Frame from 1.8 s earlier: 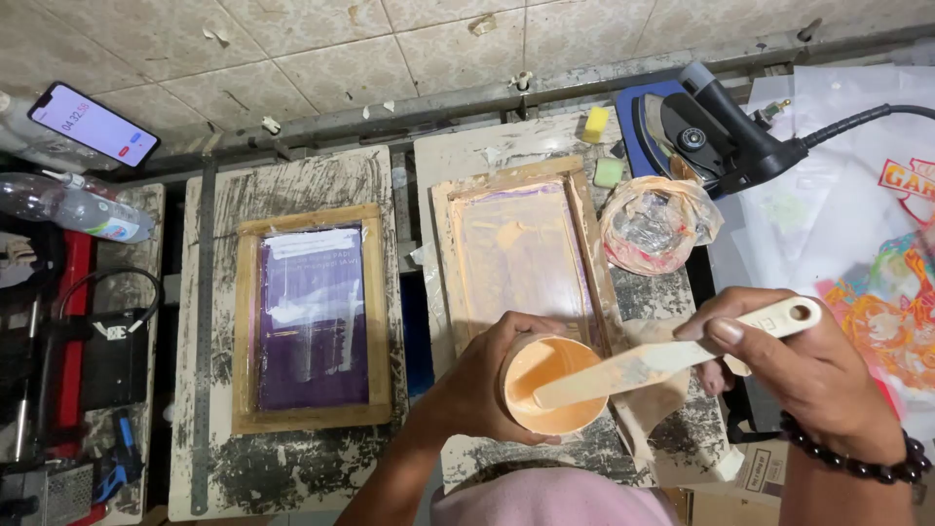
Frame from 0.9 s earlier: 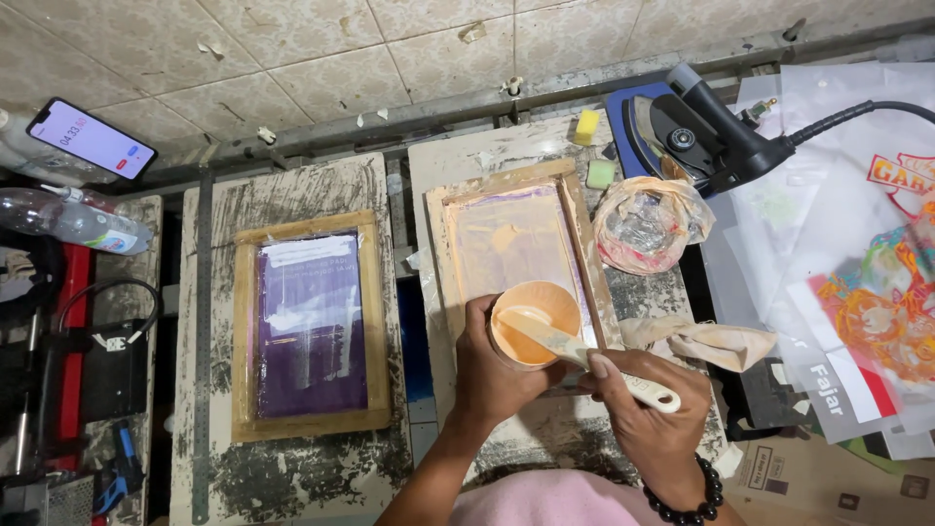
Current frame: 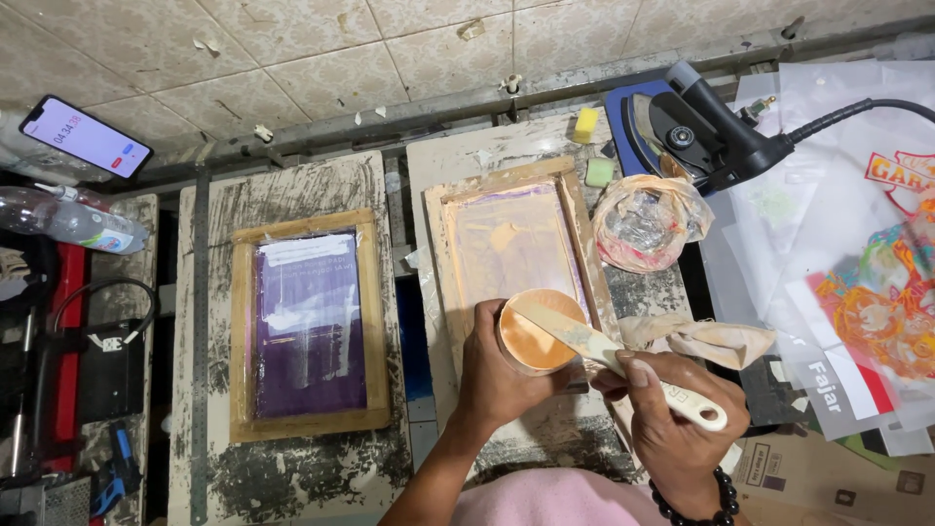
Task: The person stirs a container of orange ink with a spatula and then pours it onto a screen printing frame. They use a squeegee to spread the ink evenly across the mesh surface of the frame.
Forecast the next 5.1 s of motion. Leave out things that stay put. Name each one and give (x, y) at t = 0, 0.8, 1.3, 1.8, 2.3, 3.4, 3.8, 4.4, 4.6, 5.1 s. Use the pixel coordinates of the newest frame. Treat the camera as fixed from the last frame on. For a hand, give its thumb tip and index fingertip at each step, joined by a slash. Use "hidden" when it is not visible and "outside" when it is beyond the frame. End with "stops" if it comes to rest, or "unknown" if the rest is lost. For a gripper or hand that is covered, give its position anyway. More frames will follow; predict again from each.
right hand: (636, 357)/(622, 358) (612, 347)/(602, 350) (629, 349)/(616, 370) (627, 346)/(616, 354) (612, 348)/(603, 370) (609, 343)/(599, 356) (638, 354)/(622, 360) (629, 345)/(615, 351) (637, 349)/(621, 364) (616, 346)/(607, 356)

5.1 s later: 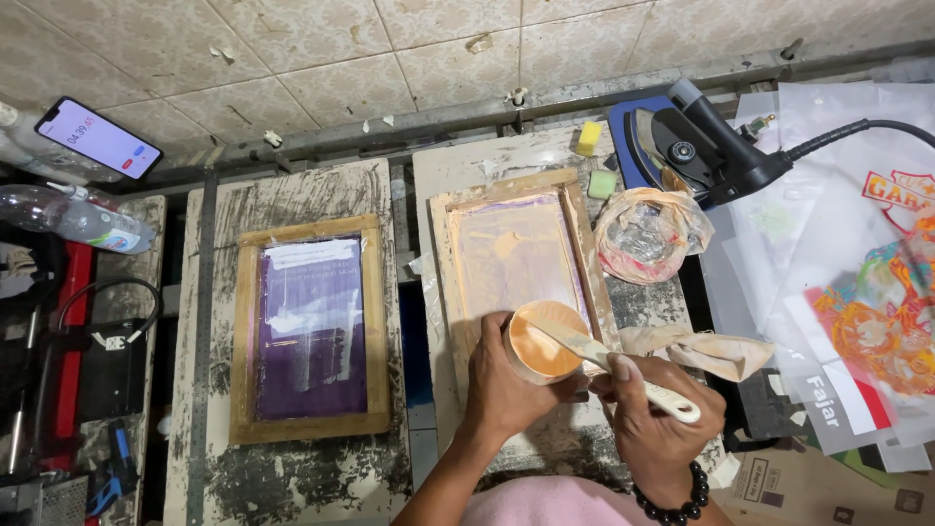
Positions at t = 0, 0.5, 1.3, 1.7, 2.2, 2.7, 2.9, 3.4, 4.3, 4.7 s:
paper cup of orange ink: (546, 342) (547, 341) (546, 339) (543, 341) (550, 342) (541, 340) (546, 341) (545, 343) (516, 335) (515, 331)
white plastic spatula: (608, 364) (592, 364) (593, 361) (626, 358) (602, 362) (609, 367) (592, 363) (643, 365) (605, 357) (578, 354)
left hand: (586, 379)/(517, 319) (584, 380)/(515, 315) (583, 378)/(513, 317) (571, 379)/(512, 318) (585, 381)/(517, 319) (579, 375)/(509, 314) (581, 380)/(513, 314) (567, 378)/(511, 318) (566, 365)/(485, 312) (560, 354)/(480, 313)
right hand: (620, 354)/(610, 365) (597, 356)/(590, 366) (598, 355)/(592, 364) (645, 354)/(628, 364) (606, 357)/(598, 374) (627, 363)/(613, 380) (594, 354)/(590, 362) (673, 357)/(650, 362) (637, 347)/(613, 365) (607, 348)/(585, 354)

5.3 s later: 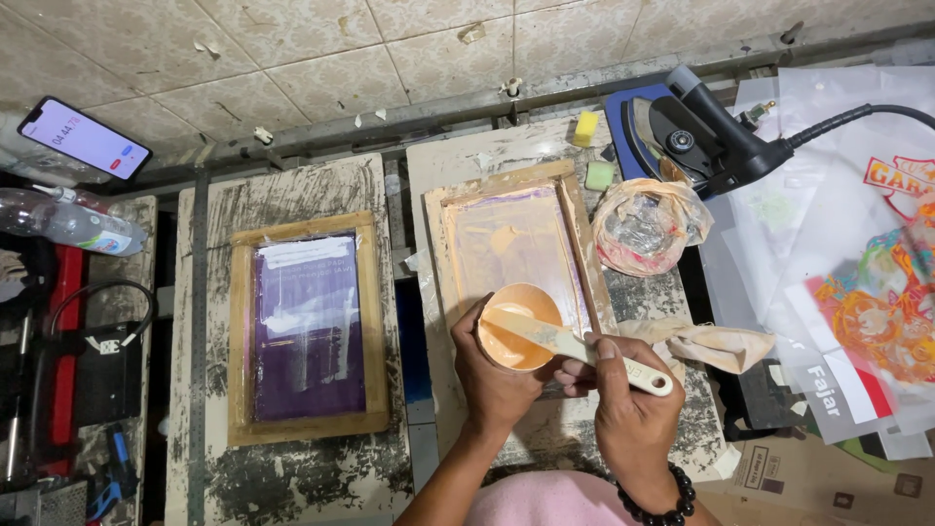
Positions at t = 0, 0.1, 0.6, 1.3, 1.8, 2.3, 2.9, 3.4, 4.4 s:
paper cup of orange ink: (519, 327) (518, 328) (512, 335) (475, 331) (478, 332) (474, 331) (481, 333) (496, 334) (518, 342)
white plastic spatula: (576, 348) (579, 350) (619, 342) (547, 276) (552, 281) (555, 283) (631, 305) (602, 369) (558, 372)
left hand: (562, 354)/(482, 307) (568, 357)/(481, 308) (561, 357)/(479, 317) (522, 350)/(443, 315) (524, 351)/(447, 318) (521, 351)/(444, 319) (526, 354)/(449, 319) (544, 356)/(461, 313) (561, 377)/(488, 321)
right hand: (605, 345)/(584, 343) (611, 345)/(589, 346) (663, 340)/(637, 332) (559, 311)/(556, 277) (577, 321)/(556, 289) (589, 329)/(571, 312) (681, 337)/(662, 313) (631, 407)/(621, 381) (558, 398)/(560, 373)

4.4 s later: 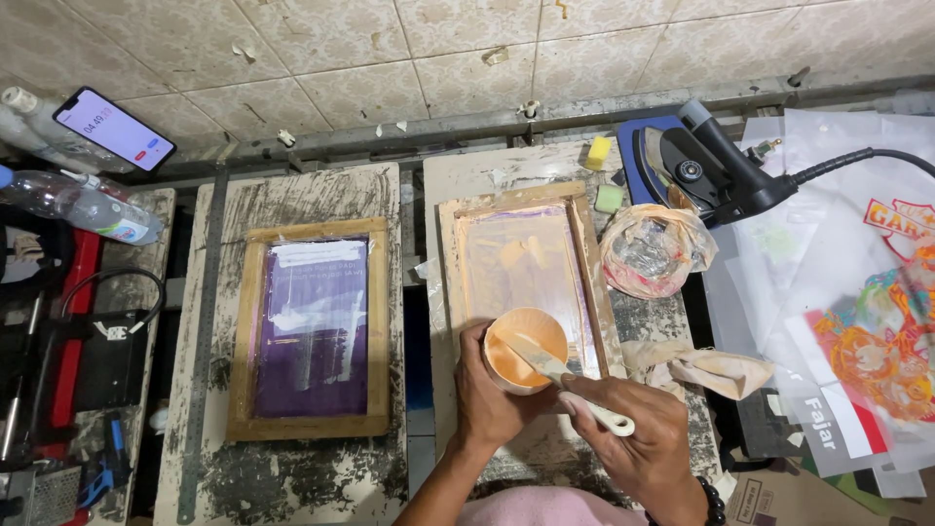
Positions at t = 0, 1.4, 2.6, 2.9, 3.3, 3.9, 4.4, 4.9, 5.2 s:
white plastic spatula: (564, 380) (574, 381) (584, 382) (591, 388) (598, 384) (595, 380) (582, 383) (575, 385) (596, 392)
right hand: (563, 405)/(567, 381) (572, 398)/(577, 381) (584, 399)/(586, 382) (595, 407)/(597, 399) (600, 402)/(601, 391) (595, 398)/(598, 384) (585, 396)/(585, 377) (572, 401)/(574, 384) (597, 408)/(598, 398)

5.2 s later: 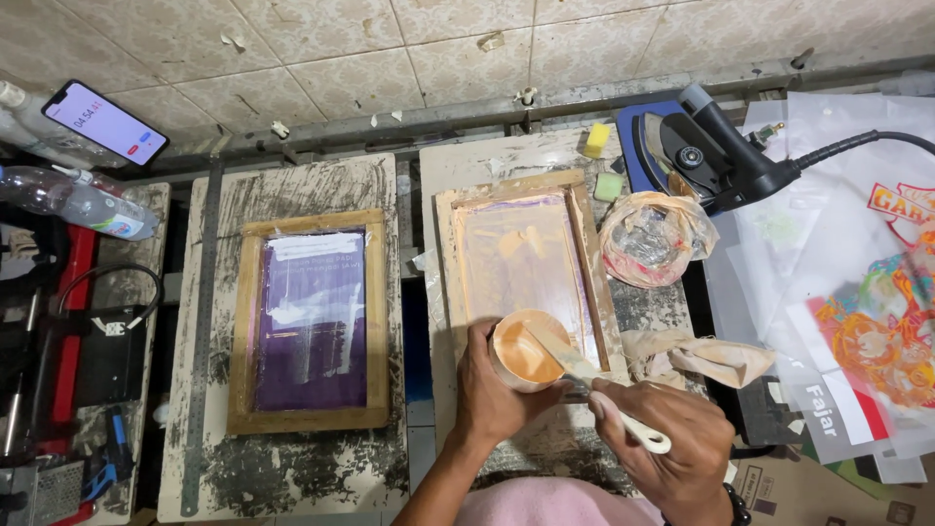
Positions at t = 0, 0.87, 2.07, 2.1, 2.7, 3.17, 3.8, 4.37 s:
white plastic spatula: (593, 384) (576, 373) (566, 377) (571, 377) (577, 374) (564, 375) stops
right hand: (594, 400)/(595, 390) (579, 384)/(579, 372) (573, 396)/(568, 374) (576, 393)/(572, 375) (581, 389)/(580, 374) (563, 390)/(567, 375) (567, 384)/(571, 373) (571, 389)/(572, 379)

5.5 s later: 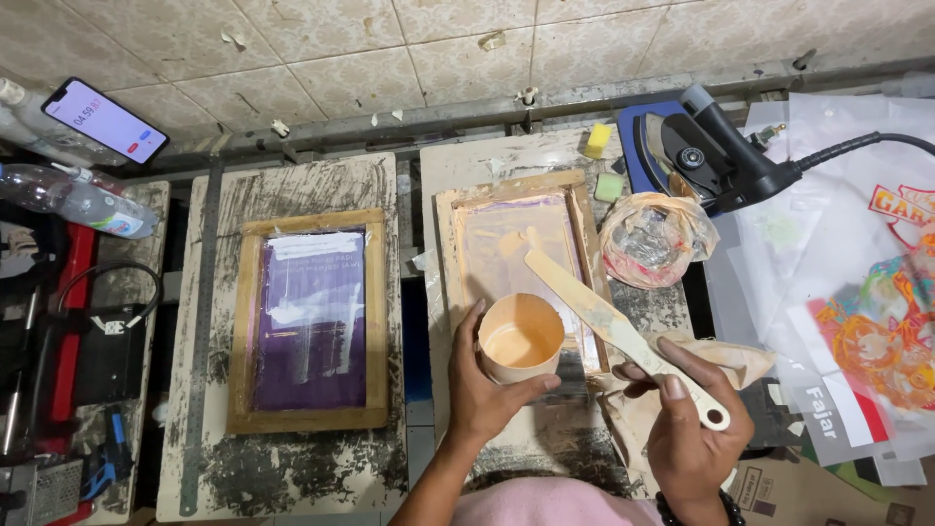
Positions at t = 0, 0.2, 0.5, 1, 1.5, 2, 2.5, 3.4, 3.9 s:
white plastic spatula: (619, 333) (628, 338) (610, 370) (574, 366) (589, 361) (579, 364) (589, 369) (600, 365) (584, 364)
left hand: (552, 380)/(478, 304) (556, 382)/(479, 315) (562, 382)/(477, 312) (555, 370)/(477, 314) (568, 376)/(488, 318) stops
right hand: (671, 378)/(665, 346) (690, 375)/(669, 345) (633, 376)/(635, 383) (595, 365)/(581, 369) (614, 359)/(597, 357) (596, 362)/(585, 367) (610, 364)/(599, 375) (625, 363)/(608, 365) (601, 357)/(588, 363)

